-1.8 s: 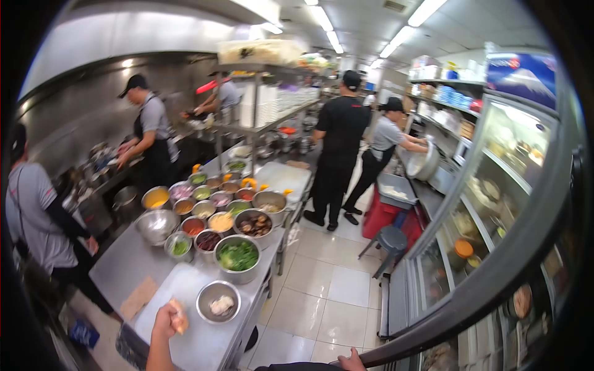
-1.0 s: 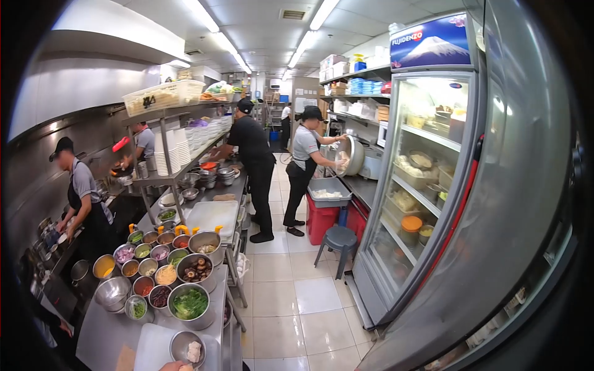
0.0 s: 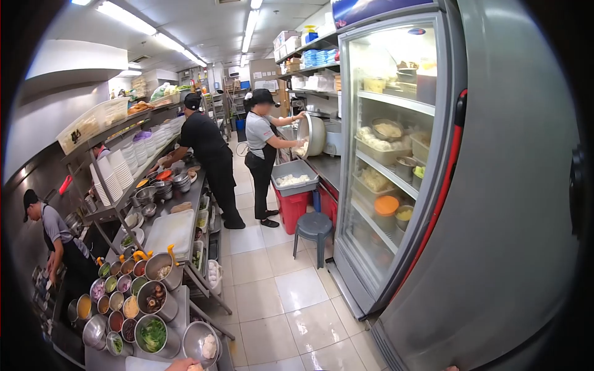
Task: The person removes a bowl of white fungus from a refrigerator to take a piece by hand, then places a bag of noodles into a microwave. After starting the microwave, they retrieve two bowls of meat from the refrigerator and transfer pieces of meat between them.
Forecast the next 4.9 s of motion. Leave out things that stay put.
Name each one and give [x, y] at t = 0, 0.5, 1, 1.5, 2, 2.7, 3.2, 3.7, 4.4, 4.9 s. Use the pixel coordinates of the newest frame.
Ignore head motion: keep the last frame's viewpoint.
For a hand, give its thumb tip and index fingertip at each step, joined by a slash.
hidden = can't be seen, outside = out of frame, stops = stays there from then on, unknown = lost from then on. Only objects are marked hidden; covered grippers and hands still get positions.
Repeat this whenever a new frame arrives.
solid grey refrigerator door: [506, 218] [506, 218] [497, 247] [532, 277] [408, 210] [510, 131] stops

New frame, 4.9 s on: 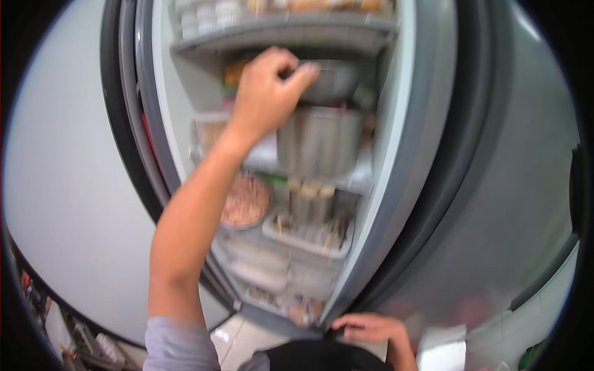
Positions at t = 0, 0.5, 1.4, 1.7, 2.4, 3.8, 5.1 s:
wide steel bowl of raw meat pieces: [323, 82] [332, 94] [308, 84] stops
left hand: [307, 74]/[295, 72] [244, 166]/[237, 131] [237, 229]/[215, 213] [231, 226]/[213, 213] [272, 185]/[271, 168] [287, 174]/[288, 162] [243, 213]/[229, 204]
right hand: [346, 334]/[334, 327] [344, 335]/[335, 325] [338, 324]/[332, 315] [329, 319]/[328, 311] [348, 329]/[345, 319] [349, 331]/[340, 320] [273, 223]/[283, 208]

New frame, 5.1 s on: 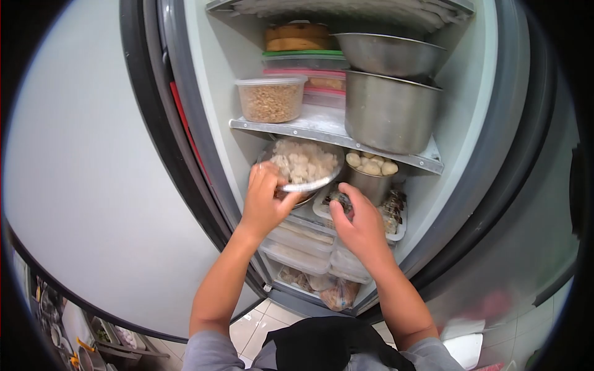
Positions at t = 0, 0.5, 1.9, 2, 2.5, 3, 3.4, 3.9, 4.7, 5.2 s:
steel bowl of white fungus: [301, 164] [275, 221] [267, 260] [268, 260] [264, 259] [261, 261] [283, 176] [286, 188] [266, 242] [269, 246]
left hand: [299, 194]/[284, 184] [271, 268]/[255, 248] [249, 290]/[239, 256] [249, 289]/[240, 258] [240, 280]/[227, 262] [175, 241]/[191, 238] [196, 251]/[204, 250] [201, 232]/[206, 225] [245, 254]/[260, 246] [243, 245]/[254, 235]
right hand: [336, 205]/[345, 188] [304, 239]/[294, 213] [291, 279]/[288, 245] [291, 278]/[288, 244] [288, 277]/[282, 246] [290, 277]/[280, 248] [303, 193]/[291, 177] [305, 209]/[300, 186] [285, 257]/[278, 227] unknown

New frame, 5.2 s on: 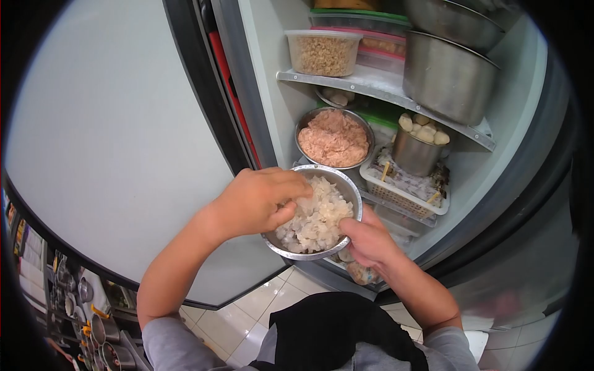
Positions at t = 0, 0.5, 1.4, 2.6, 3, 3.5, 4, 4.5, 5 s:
steel bowl of white fungus: [317, 206] [320, 210] [318, 211] [318, 201] [311, 214] [313, 218] stops
left hand: [292, 203]/[305, 192] [311, 224]/[314, 205] [317, 244]/[318, 224] [309, 188]/[310, 162] [283, 206]/[301, 185] [291, 209]/[305, 189] [290, 198]/[300, 183] [291, 198]/[305, 183] [288, 185]/[299, 176]

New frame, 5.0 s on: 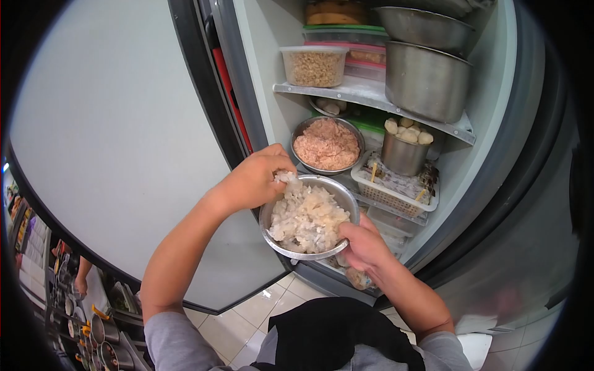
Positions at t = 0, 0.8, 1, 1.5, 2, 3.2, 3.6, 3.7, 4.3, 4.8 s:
solid grey refrigerator door: [107, 144] [107, 144] [107, 144] [107, 144] [107, 144] [107, 144] [144, 277] [141, 268] [148, 295] hidden
steel bowl of white fungus: [309, 216] [329, 175] [332, 142] [342, 111] hidden hidden hidden hidden hidden hidden
left hand: [282, 183]/[292, 175] [228, 187]/[233, 169] [206, 194]/[221, 191] [232, 253]/[241, 259] [241, 281]/[241, 277] outside outside outside unknown
right hand: [336, 235]/[328, 204] [353, 194]/[340, 175] [348, 156]/[339, 145] [354, 112]/[366, 120] [372, 91]/[372, 90] [278, 342]/[275, 340] [174, 334]/[169, 326] [173, 326]/[168, 318] [188, 341]/[185, 331] unknown

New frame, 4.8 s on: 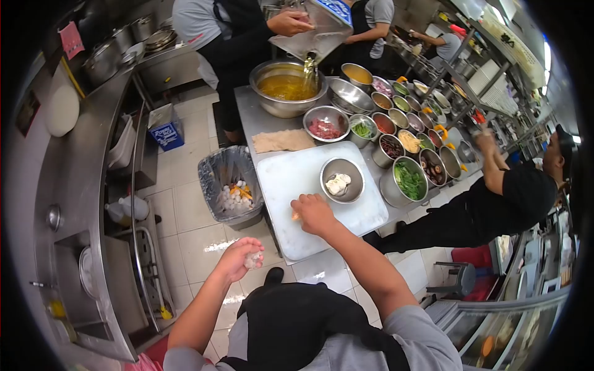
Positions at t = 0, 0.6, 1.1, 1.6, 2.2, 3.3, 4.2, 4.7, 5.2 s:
raw chicken piece: [297, 215] [341, 222] [373, 335] outside [419, 363] [508, 278] [498, 267] [497, 266] [500, 271]
small steel bowl with white pieces: [342, 181] [341, 181] [404, 313] outside [444, 348] [506, 268] [504, 264] [503, 263] [507, 267]
glass refrigerator door: [501, 339] [501, 339] [501, 339] [501, 339] [501, 339] [501, 339] [528, 328] [532, 320] [490, 361]
left hand: [258, 248]/[258, 246] [262, 248]/[264, 246] [343, 256]/[346, 253] [430, 335]/[427, 337] [455, 333]/[450, 334] [503, 264]/[501, 266] [504, 256]/[501, 259] [502, 256]/[499, 258] [506, 261]/[503, 263]
right hand: [306, 219]/[295, 205] [345, 196]/[340, 206] [391, 324]/[386, 323] outside [435, 357]/[429, 358] [515, 273]/[514, 274] [516, 297]/[514, 300] [512, 270]/[509, 272] [464, 279]/[463, 278]

